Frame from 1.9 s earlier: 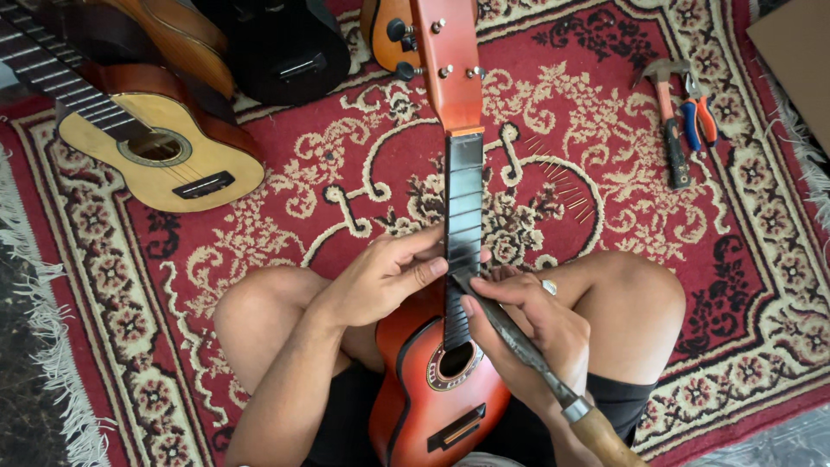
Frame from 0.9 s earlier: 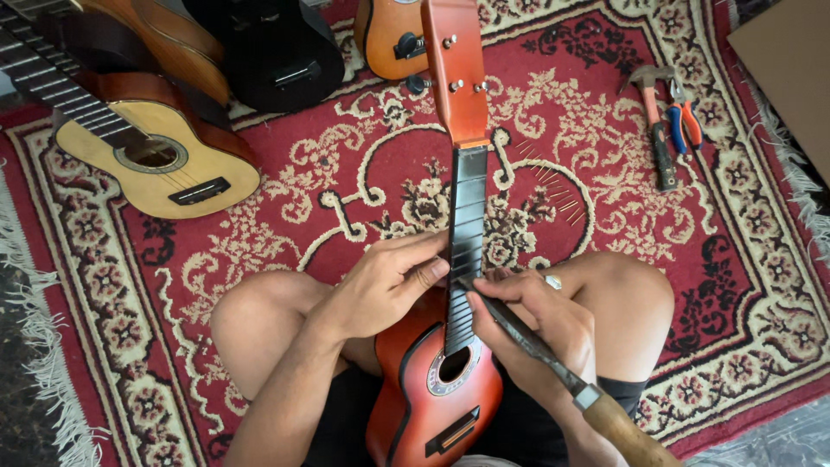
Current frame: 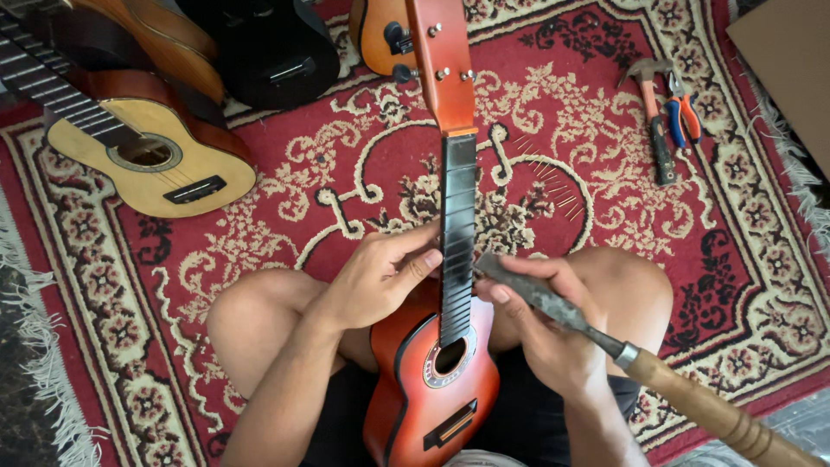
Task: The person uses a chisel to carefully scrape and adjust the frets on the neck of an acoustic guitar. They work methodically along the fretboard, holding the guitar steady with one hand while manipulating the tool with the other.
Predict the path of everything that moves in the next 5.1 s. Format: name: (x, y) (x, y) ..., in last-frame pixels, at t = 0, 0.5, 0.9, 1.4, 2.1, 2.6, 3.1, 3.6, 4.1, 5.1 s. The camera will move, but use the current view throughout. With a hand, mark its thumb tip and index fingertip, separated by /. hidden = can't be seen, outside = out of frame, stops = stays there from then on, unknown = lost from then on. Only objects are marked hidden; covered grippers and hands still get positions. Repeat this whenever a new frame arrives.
small red-orange guitar: (455, 305) (454, 308) (460, 313) (464, 313) (465, 316) (466, 314) (465, 309) (463, 312) (465, 316) (468, 319)
wooden-handled chisel: (626, 354) (615, 352) (624, 354) (625, 359) (616, 341) (608, 313) (630, 356) (633, 347) (649, 312) (673, 383)
left hand: (439, 256)/(454, 220) (440, 259)/(456, 222) (447, 260)/(466, 228) (452, 259)/(473, 230) (455, 263)/(471, 230) (453, 259)/(478, 231) (454, 254)/(467, 223) (451, 259)/(468, 224) (454, 265)/(473, 230) (455, 264)/(479, 234)
right hand: (496, 291)/(504, 262) (490, 281)/(495, 271) (489, 281)/(497, 280) (486, 290)/(495, 284) (477, 287)/(494, 285) (527, 250)/(535, 251) (497, 289)/(502, 281) (489, 289)/(492, 285) (493, 289)/(498, 286) (518, 315)/(525, 309)

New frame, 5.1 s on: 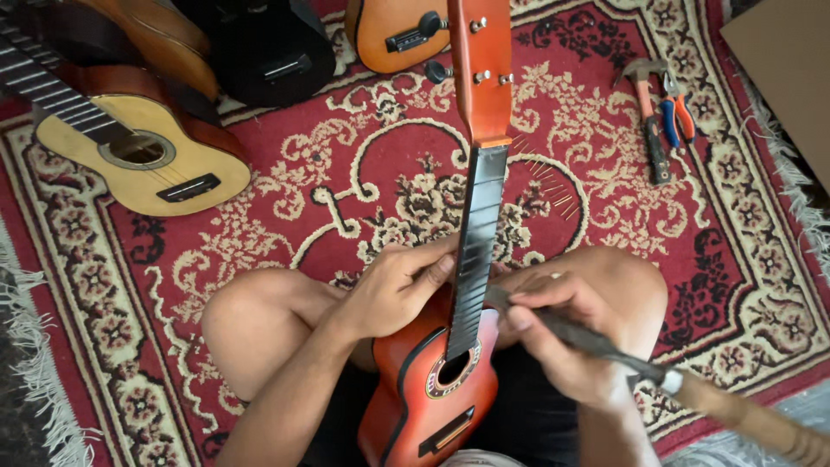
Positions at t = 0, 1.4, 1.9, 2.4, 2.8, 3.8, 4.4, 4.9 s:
small red-orange guitar: (466, 318) (462, 325) (444, 295) (439, 281) (443, 292) (455, 302) stops
wooden-handled chisel: (670, 380) (651, 297) (665, 353) (580, 342) (589, 333) (613, 279) (678, 286) (603, 363)
left hand: (452, 262)/(476, 232) (449, 265)/(477, 241) (455, 260)/(453, 215) (432, 217)/(445, 199) (433, 229)/(449, 204) (450, 242)/(466, 214) (454, 245)/(467, 215) (448, 250)/(462, 217)
right hand: (515, 313)/(523, 307) (513, 258)/(520, 258) (530, 284)/(536, 277) (464, 274)/(475, 248) (466, 280)/(470, 262) (470, 279)/(473, 269) (528, 257)/(534, 257) (474, 292)/(485, 283)

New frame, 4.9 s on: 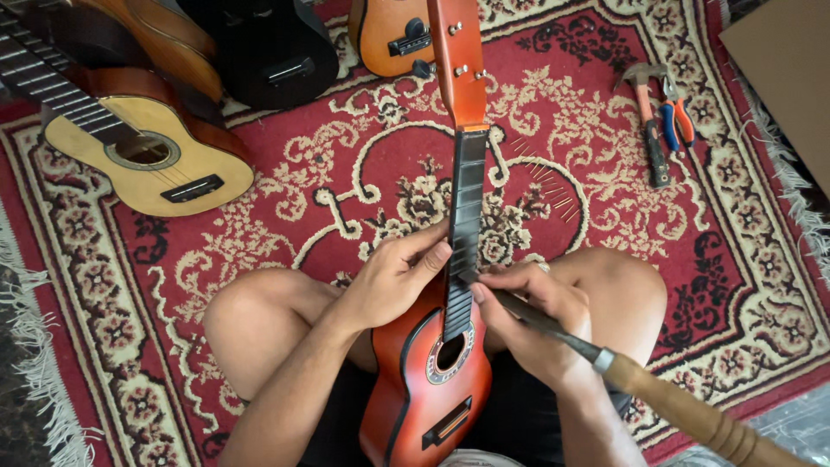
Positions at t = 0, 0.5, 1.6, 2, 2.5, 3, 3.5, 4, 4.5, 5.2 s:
small red-orange guitar: (458, 302) (456, 305) (457, 300) (452, 293) (448, 286) (453, 286) (456, 294) stops
wooden-handled chisel: (603, 361) (600, 358) (639, 335) (595, 357) (627, 336) (615, 314) (600, 298) (598, 299) (603, 291) (605, 344)
left hand: (450, 249)/(464, 217) (448, 250)/(460, 219) (453, 241)/(464, 213) (443, 228)/(455, 202) (440, 221)/(448, 199) (443, 224)/(453, 202) (450, 230)/(466, 206) stops
right hand: (476, 291)/(487, 282) (468, 293)/(477, 284) (510, 278)/(519, 269) (486, 280)/(493, 257) (500, 261)/(495, 247) (477, 266)/(486, 245) (468, 271)/(470, 260) (463, 278)/(469, 269) (477, 266)/(482, 262) (490, 269)/(503, 266)

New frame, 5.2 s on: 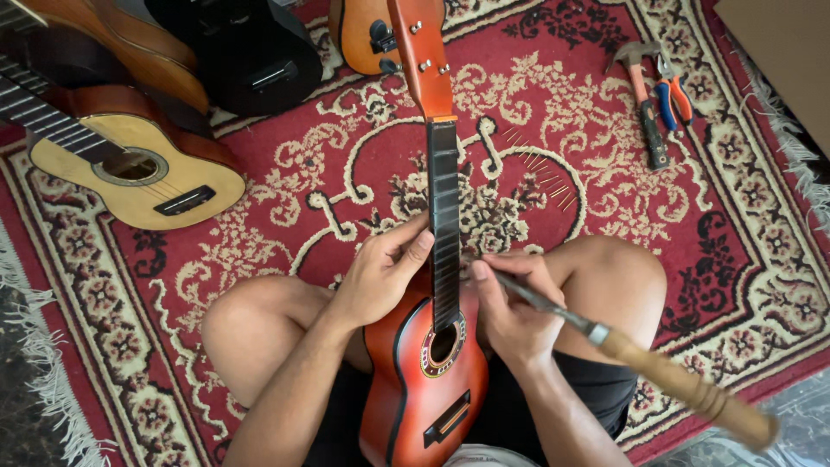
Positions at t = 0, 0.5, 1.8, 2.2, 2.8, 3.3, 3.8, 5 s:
wooden-handled chisel: (597, 333) (578, 343) (591, 259) (587, 264) (588, 271) (603, 261) (602, 268) (609, 291)
right hand: (477, 264)/(491, 260) (468, 265)/(479, 262) (473, 258)/(468, 257) (467, 264)/(463, 257) (462, 266)/(462, 256) (485, 246)/(487, 242) (474, 262)/(474, 256) (481, 269)/(484, 265)

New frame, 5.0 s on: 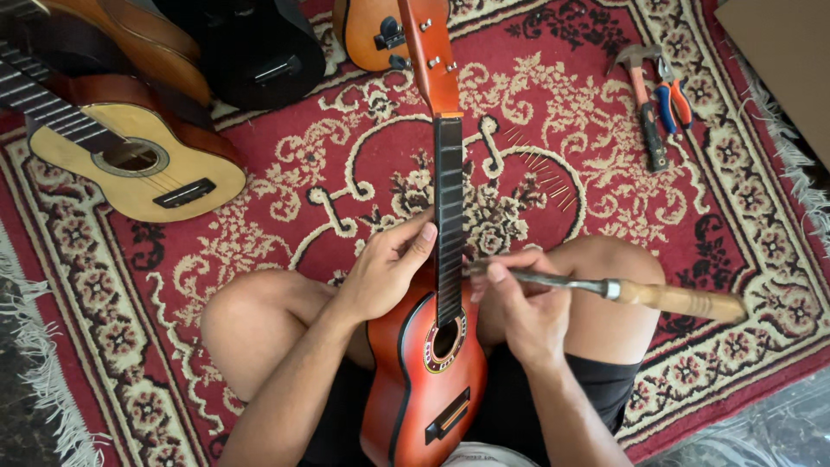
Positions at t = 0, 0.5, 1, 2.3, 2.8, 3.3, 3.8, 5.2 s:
wooden-handled chisel: (611, 289) (586, 280) (586, 279) (590, 274) (620, 279) (593, 291) (589, 299) (597, 295)
right hand: (483, 266)/(487, 263) (461, 269)/(462, 264) (460, 273)/(464, 264) (464, 272)/(469, 265) (513, 254)/(510, 254) (471, 280)/(473, 274) (458, 285)/(464, 277) (461, 281)/(472, 276)

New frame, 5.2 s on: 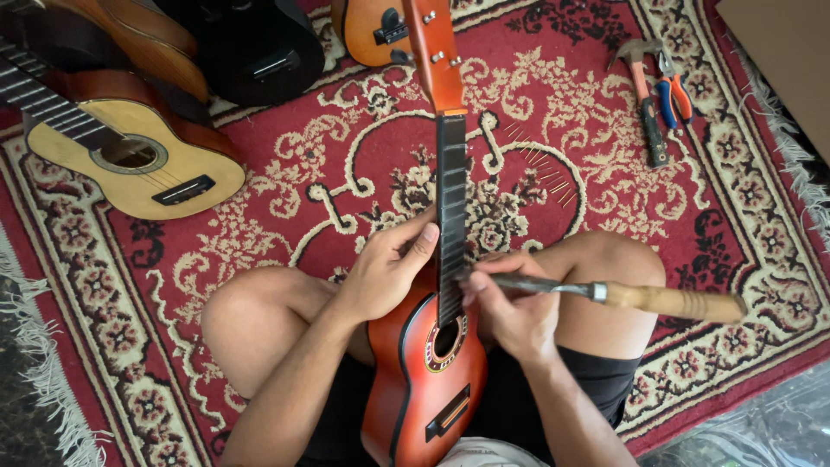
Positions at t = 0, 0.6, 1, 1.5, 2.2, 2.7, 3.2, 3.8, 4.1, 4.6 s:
small red-orange guitar: (449, 289) (450, 289) (447, 291) (448, 291) (435, 285) (416, 284) (421, 284) (434, 288) (438, 290) (439, 295)
wooden-handled chisel: (598, 292) (579, 386) (546, 399) (539, 400) (581, 375) (574, 377) (556, 353) (563, 357) (549, 387) (563, 352)
left hand: (440, 223)/(455, 200) (437, 230)/(453, 202) (436, 230)/(451, 203) (436, 230)/(447, 202) (440, 265)/(435, 194) (425, 224)/(410, 196) (423, 229)/(426, 209) (435, 238)/(443, 195) (443, 241)/(450, 205) (438, 238)/(447, 206)
right hand: (461, 278)/(472, 273) (481, 296)/(498, 284) (455, 298)/(470, 293) (453, 293)/(470, 289) (509, 270)/(523, 262) (484, 288)/(496, 272) (441, 303)/(453, 280) (442, 296)/(451, 284) (440, 300)/(456, 293) (484, 273)/(498, 269)

